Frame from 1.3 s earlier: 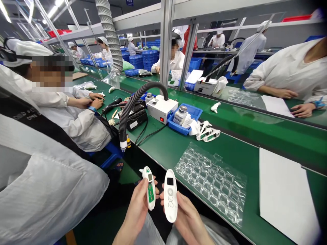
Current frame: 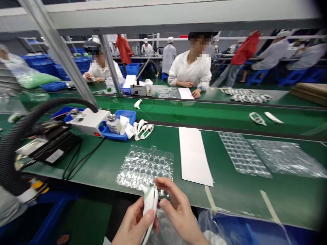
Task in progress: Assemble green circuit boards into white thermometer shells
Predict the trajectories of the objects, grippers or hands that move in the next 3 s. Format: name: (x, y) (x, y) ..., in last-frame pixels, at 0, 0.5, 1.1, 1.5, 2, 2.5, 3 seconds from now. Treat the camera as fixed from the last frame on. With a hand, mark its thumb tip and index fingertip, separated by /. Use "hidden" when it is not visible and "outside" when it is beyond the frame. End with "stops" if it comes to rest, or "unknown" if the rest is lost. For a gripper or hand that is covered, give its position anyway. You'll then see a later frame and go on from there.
white thermometer body with green circuit board: (149, 205) (184, 203) (182, 161) (181, 168) (176, 177) stops
white thermometer front cover: (154, 210) (198, 200) (192, 159) (190, 165) (182, 176) stops
left hand: (155, 208)/(158, 201) (195, 194)/(193, 191) (194, 156)/(193, 162) (187, 151)/(196, 166) (177, 159)/(188, 175) (175, 161)/(187, 176) (181, 163)/(185, 172)
right hand: (159, 202)/(154, 187) (201, 187)/(191, 182) (198, 151)/(198, 153) (203, 152)/(204, 158) (186, 162)/(187, 168) (185, 163)/(184, 168) (185, 160)/(184, 164)

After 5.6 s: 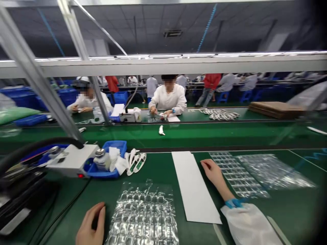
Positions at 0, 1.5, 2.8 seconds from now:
white thermometer body with green circuit board: hidden (158, 174) (98, 203)
right hand: (203, 162)/(201, 163) (172, 167)/(170, 165) (150, 184)/(149, 187)

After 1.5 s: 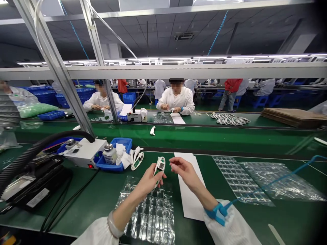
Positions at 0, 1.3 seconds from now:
white thermometer body with green circuit board: (159, 169) (105, 190)
left hand: (164, 170)/(163, 169) (109, 189)/(111, 188)
right hand: (172, 164)/(170, 162) (151, 180)/(150, 181)

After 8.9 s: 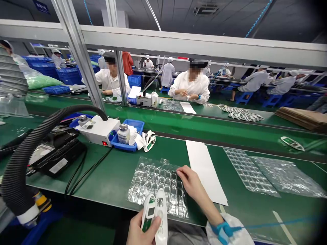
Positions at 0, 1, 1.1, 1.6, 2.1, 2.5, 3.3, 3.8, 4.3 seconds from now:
white thermometer body with green circuit board: hidden (147, 210) (146, 210) (144, 211) (121, 219) outside outside outside outside
white thermometer front cover: hidden (161, 219) (161, 219) (159, 218) (135, 222) outside outside (55, 244) outside
small clear display lens: hidden (160, 202) (160, 202) (159, 201) (134, 205) (33, 239) outside (50, 233) (88, 230)
right hand: (177, 173)/(174, 177) (166, 194)/(168, 202) (164, 195)/(166, 204) (162, 199)/(166, 202) (129, 216)/(132, 215) (41, 226)/outside (27, 242)/outside (56, 225)/outside (94, 232)/outside

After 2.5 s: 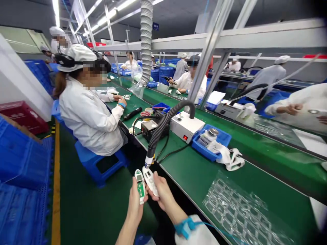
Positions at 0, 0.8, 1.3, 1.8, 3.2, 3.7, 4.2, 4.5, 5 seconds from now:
white thermometer body with green circuit board: (140, 186) (133, 188) (144, 178) (158, 206) (190, 213) outside outside outside outside
white thermometer front cover: (150, 182) (142, 185) (157, 188) (184, 216) (195, 218) outside outside outside outside
small clear display lens: (148, 174) (140, 177) (155, 178) (183, 200) hidden hidden hidden hidden hidden
left hand: (137, 176)/(146, 181) (130, 178)/(138, 186) (142, 170)/(148, 178) (155, 192)/(163, 195) (196, 212)/(191, 200) outside unknown
right hand: (155, 171)/(148, 182) (144, 173)/(140, 183) (161, 177)/(154, 189) (191, 208)/(178, 211) (196, 225)/(188, 208) outside/(252, 240) outside outside outside

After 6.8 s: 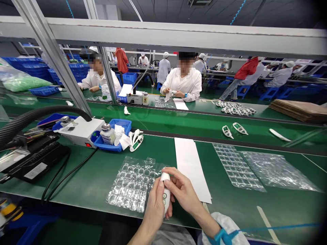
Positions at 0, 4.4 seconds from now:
left hand: (163, 180)/(170, 185) (48, 241)/(63, 228)
right hand: (166, 181)/(162, 173) (82, 227)/(82, 228)

